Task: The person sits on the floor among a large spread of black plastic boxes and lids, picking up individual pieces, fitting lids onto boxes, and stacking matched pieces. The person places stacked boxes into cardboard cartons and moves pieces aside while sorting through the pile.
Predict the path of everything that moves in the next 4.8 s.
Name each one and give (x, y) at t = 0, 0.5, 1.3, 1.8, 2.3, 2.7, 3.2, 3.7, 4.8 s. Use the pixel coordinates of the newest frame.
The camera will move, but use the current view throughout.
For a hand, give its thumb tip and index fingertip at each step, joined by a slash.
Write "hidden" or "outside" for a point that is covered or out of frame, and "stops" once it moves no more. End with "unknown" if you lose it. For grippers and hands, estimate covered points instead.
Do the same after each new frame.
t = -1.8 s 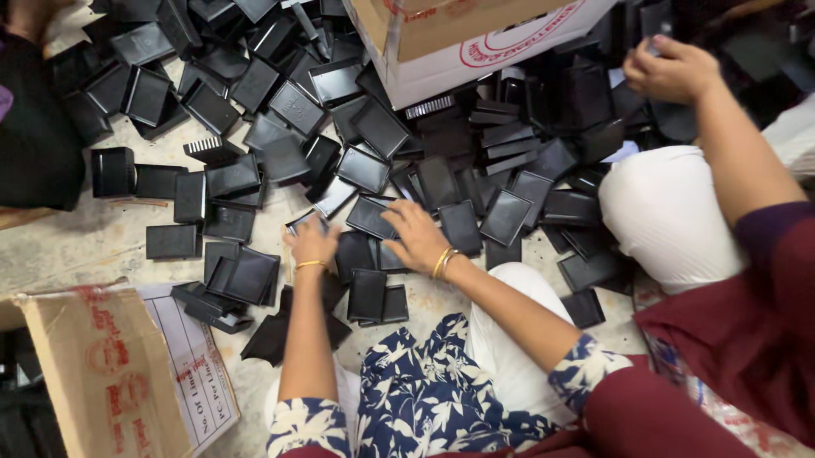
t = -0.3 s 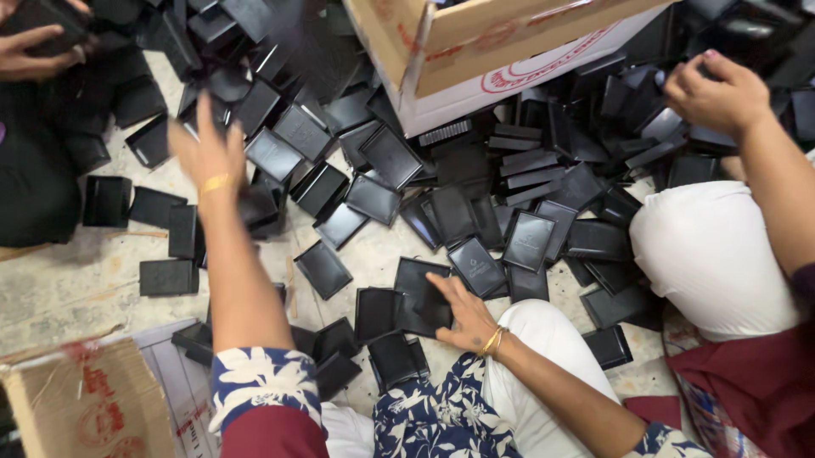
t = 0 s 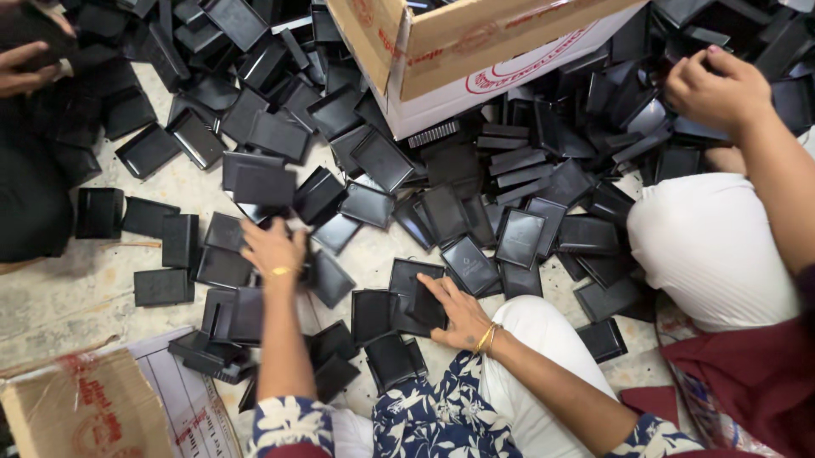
black plastic box half: (428, 300) (428, 305) (421, 306) (438, 281) (441, 294) (444, 306) (447, 296) hidden hidden
black ribbed plastic box half: hidden hidden hidden (348, 178) (429, 310) (433, 315) (442, 286) hidden hidden
black plastic box: hidden hidden hidden hidden hidden hidden hidden (450, 265) (425, 299)
left hand: (303, 230)/(280, 220) (311, 211)/(282, 173) (282, 42)/(265, 16) (340, 179)/(317, 165) (454, 338)/(416, 284) (454, 347)/(431, 295) (431, 322)/(421, 298) (357, 48)/outside (428, 327)/(407, 302)
right hand: (434, 333)/(420, 271) (435, 335)/(422, 276) (426, 334)/(413, 270) (431, 299)/(439, 260) (454, 314)/(439, 257) (463, 313)/(455, 246) (463, 276)/(452, 254) (446, 294)/(449, 250) (438, 292)/(426, 249)

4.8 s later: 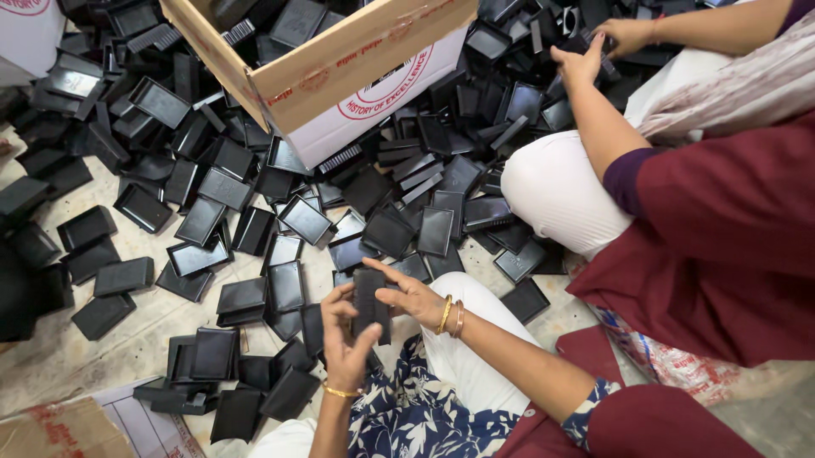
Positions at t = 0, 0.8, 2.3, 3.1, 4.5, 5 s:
black plastic box: (371, 303) (309, 92) hidden hidden hidden hidden
black ribbed plastic box: hidden hidden (391, 247) (397, 221) hidden hidden
left hand: (376, 326)/(353, 308) (286, 149)/(269, 121) (402, 276)/(376, 239) (370, 252)/(367, 218) (406, 301)/(379, 264) (408, 304)/(379, 255)
right hand: (380, 293)/(367, 261) (404, 223)/(408, 186) (398, 277)/(390, 204) (417, 222)/(410, 200) (397, 289)/(389, 226) (407, 267)/(391, 222)

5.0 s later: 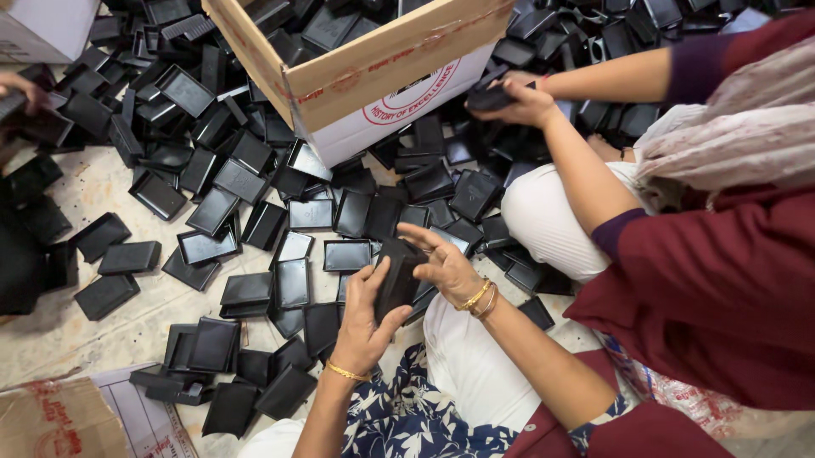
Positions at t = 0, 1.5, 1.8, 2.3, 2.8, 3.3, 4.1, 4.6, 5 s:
black plastic lid: hidden (424, 262) (444, 258) (392, 291) (400, 285) hidden hidden hidden hidden
black ribbed plastic box half: (265, 225) (266, 234) (305, 255) (378, 294) (390, 278) hidden hidden hidden hidden
black ribbed plastic box: hidden hidden hidden hidden hidden hidden (452, 229) (407, 246) (405, 267)
left hand: (411, 311)/(386, 260) (284, 260)/(263, 251) (309, 277)/(307, 270) (392, 321)/(358, 279) (381, 311)/(369, 279) (271, 100)/(253, 95) (376, 272)/(369, 206) (409, 269)/(396, 230) (425, 296)/(389, 249)
right hand: (413, 275)/(401, 229) (432, 293)/(437, 239) (431, 285)/(442, 218) (404, 323)/(396, 237) (415, 284)/(402, 252) (425, 316)/(398, 287) (444, 243)/(444, 205) (419, 266)/(417, 219) (411, 280)/(409, 217)

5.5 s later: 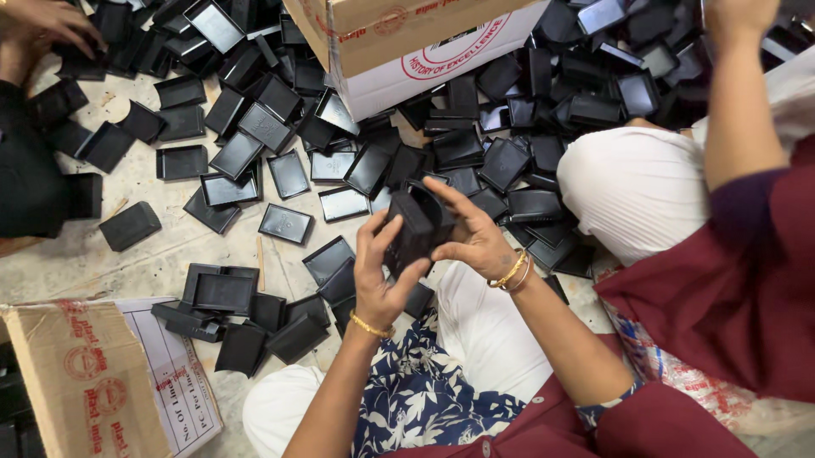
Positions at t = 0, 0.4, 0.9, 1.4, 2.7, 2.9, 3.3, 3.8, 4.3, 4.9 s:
black ribbed plastic box: (419, 225) (413, 238) (422, 221) (431, 212) (402, 295) (403, 286) (390, 282) (407, 259) hidden hidden
left hand: (427, 262)/(397, 218) (434, 271)/(402, 236) (432, 272)/(403, 223) (415, 254)/(390, 210) (400, 313)/(379, 261) (384, 294)/(362, 255) (390, 309)/(346, 242) (415, 321)/(376, 261) (279, 272)/(266, 249) (305, 265)/(269, 257)
right hand: (431, 261)/(426, 184) (434, 275)/(421, 202) (444, 229)/(436, 175) (455, 206)/(454, 186) (430, 339)/(406, 256) (421, 328)/(407, 247) (426, 321)/(412, 234) (415, 280)/(411, 205) (461, 29)/outside (431, 294)/(418, 258)

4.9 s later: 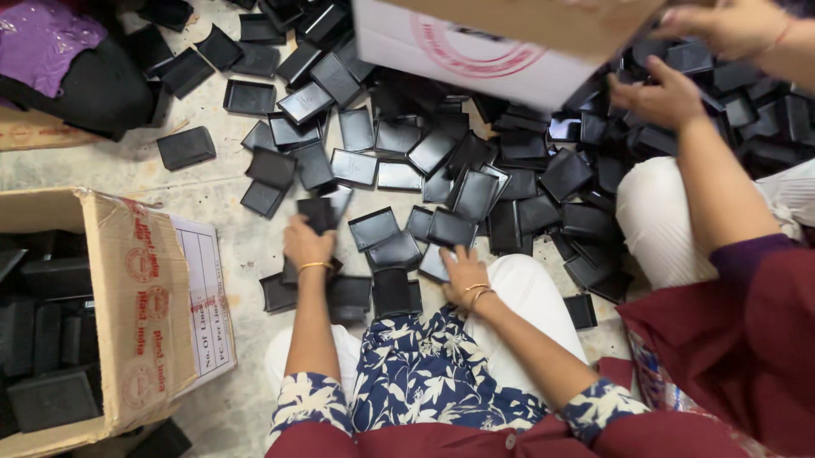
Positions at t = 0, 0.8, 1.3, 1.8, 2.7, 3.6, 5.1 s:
black ribbed plastic box half: (317, 216) (427, 243) (445, 248) (460, 226) hidden hidden hidden
black plastic lid: (451, 230) (474, 254) (474, 256) (488, 228) (521, 250) (445, 261) hidden
left hand: (333, 230)/(300, 213) (434, 288)/(417, 221) (443, 288)/(431, 225) (463, 277)/(443, 227) (297, 114)/(292, 117) (419, 290)/(417, 274) (396, 16)/outside
right hand: (447, 287)/(443, 249) (455, 268)/(455, 208) (449, 264)/(452, 201) (483, 208)/(472, 194) (556, 214)/(509, 209) (450, 277)/(452, 227) (416, 278)/(418, 239)

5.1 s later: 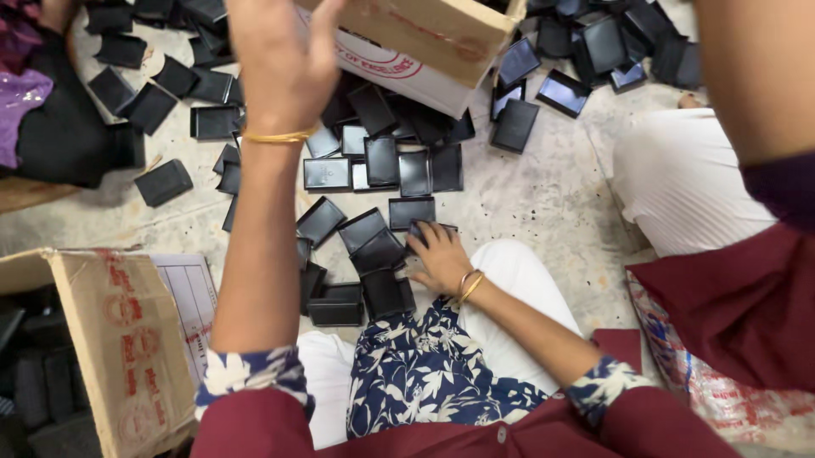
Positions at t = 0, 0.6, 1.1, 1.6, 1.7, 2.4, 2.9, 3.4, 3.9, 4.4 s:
black plastic lid: (430, 237) (450, 227) (442, 229) (433, 235) (428, 239) hidden hidden hidden hidden hidden
black plastic box half: (242, 217) (242, 217) (259, 215) (396, 242) (407, 254) hidden hidden hidden hidden hidden
black plastic box half: hidden hidden hidden hidden hidden hidden hidden (442, 275) (470, 237) (445, 252)
left hand: (326, 18)/outside (357, 236)/(327, 206) (283, 237)/(249, 216) (403, 287)/(389, 248) (411, 294)/(396, 248) (385, 284)/(352, 244) (357, 265)/(315, 249) (298, 184)/(275, 149) (331, 211)/(320, 207) (428, 325)/(426, 309)
right hand: (414, 273)/(410, 233) (456, 234)/(447, 215) (452, 250)/(449, 220) (432, 268)/(432, 193) (430, 272)/(426, 203) (446, 211)/(429, 187) (403, 333)/(370, 296) (449, 293)/(431, 251) (468, 256)/(470, 204) (456, 261)/(435, 225)

